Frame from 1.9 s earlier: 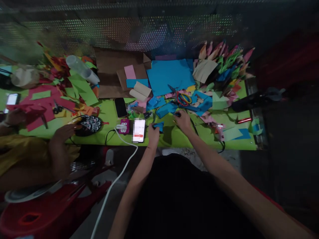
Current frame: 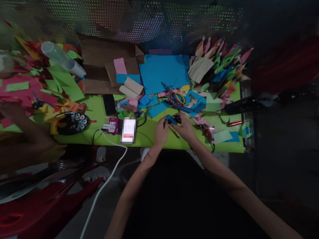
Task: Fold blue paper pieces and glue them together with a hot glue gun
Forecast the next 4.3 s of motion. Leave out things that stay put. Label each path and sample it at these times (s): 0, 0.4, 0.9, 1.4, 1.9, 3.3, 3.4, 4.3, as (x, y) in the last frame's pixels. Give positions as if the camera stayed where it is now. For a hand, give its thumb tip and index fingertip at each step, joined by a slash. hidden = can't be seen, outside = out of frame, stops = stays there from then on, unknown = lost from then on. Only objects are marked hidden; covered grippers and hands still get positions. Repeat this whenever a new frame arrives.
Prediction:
folded blue paper piece: (171, 119) (172, 125) (176, 128) (178, 134) (173, 130) (169, 133) (170, 133) (172, 133)
left hand: (166, 120)/(170, 116) (169, 125)/(169, 122) (169, 128)/(169, 119) (173, 139)/(175, 138) (171, 136)/(166, 134) (167, 136)/(167, 140) stops
right hand: (171, 123)/(173, 117) (172, 121)/(176, 123) (175, 126)/(176, 124) (173, 130)/(172, 130) (173, 131)/(177, 129) (173, 129)/(177, 133) (173, 130)/(176, 132) (174, 126)/(173, 127)

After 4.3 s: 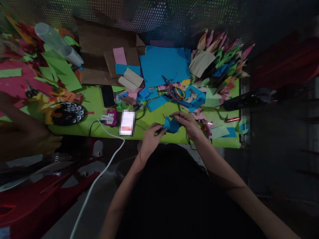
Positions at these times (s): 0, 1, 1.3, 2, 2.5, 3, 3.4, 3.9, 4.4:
folded blue paper piece: (171, 125) (173, 128) (172, 128) (171, 126) (170, 125) (171, 127) (171, 127) (166, 123) (164, 122)
left hand: (166, 129)/(166, 132) (167, 131)/(168, 132) (166, 131)/(169, 130) (166, 128)/(166, 129) (166, 128)/(166, 126) (166, 128)/(166, 127) (165, 127)/(166, 127) (160, 125)/(160, 126) (159, 125)/(159, 126)
right hand: (173, 117)/(172, 119) (170, 123)/(172, 123) (170, 122)/(173, 124) (171, 120)/(170, 119) (168, 122)/(173, 122) (168, 122)/(171, 122) (168, 121)/(170, 121) (172, 119)/(170, 119) (167, 123)/(171, 125)

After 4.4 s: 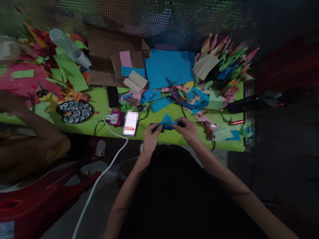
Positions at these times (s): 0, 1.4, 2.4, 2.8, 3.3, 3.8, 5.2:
folded blue paper piece: (167, 123) (170, 126) (164, 129) (165, 130) (167, 131) (169, 131) (160, 130)
left hand: (163, 125)/(163, 126) (166, 130)/(168, 130) (162, 122)/(166, 122) (164, 122)/(164, 120) (162, 122)/(163, 123) (160, 121)/(160, 125) (155, 126)/(153, 126)
right hand: (171, 124)/(174, 125) (172, 123)/(175, 117) (169, 125)/(170, 123) (167, 126)/(169, 127) (168, 125)/(171, 125) (170, 125)/(173, 127) (162, 124)/(163, 124)

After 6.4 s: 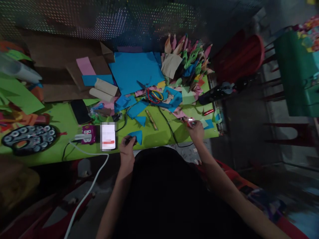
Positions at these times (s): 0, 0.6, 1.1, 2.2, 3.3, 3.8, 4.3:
folded blue paper piece: (137, 137) (140, 138) (141, 141) (141, 140) (143, 139) stops
pink hot glue gun: (189, 122) (193, 118) (165, 123) (154, 131) stops
left hand: (135, 137)/(130, 138) (135, 137)/(134, 140) (134, 139)/(134, 143) (135, 140)/(134, 144) (137, 138)/(135, 142) stops
right hand: (188, 127)/(193, 123) (189, 125)/(195, 120) (167, 133)/(168, 129) (153, 138)/(153, 138) (150, 141)/(150, 139) (151, 141)/(151, 138) (151, 141)/(153, 140)

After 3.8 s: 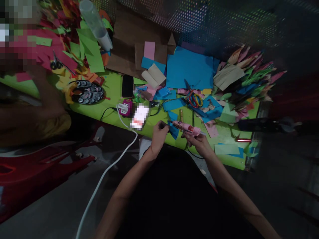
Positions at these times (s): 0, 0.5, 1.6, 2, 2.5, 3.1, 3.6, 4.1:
right hand: (184, 135)/(180, 134) (184, 135)/(182, 136) (183, 138)/(180, 137) (183, 139)/(181, 138) (182, 139)/(185, 144) (184, 140)/(182, 139) (185, 140)/(184, 142) (187, 139)/(189, 145)

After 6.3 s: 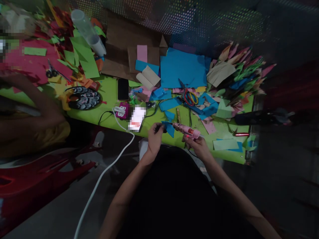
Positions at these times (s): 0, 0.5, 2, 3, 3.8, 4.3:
folded blue paper piece: (169, 128) (166, 127) (165, 126) (158, 123) (156, 123) (162, 123)
folded blue paper piece: (169, 116) (169, 116) (169, 116) (169, 116) (170, 117) (174, 123)
pink hot glue gun: (188, 131) (190, 132) (189, 132) (210, 125) (210, 129) (210, 129)
left hand: (165, 124)/(163, 127) (162, 124)/(160, 127) (161, 123)/(158, 126) (155, 120)/(151, 123) (151, 121)/(148, 123) (158, 121)/(155, 124)
right hand: (183, 137)/(183, 140) (185, 137)/(186, 141) (184, 137)/(184, 141) (208, 126)/(206, 132) (171, 116)/(172, 115) (176, 121)/(177, 118)

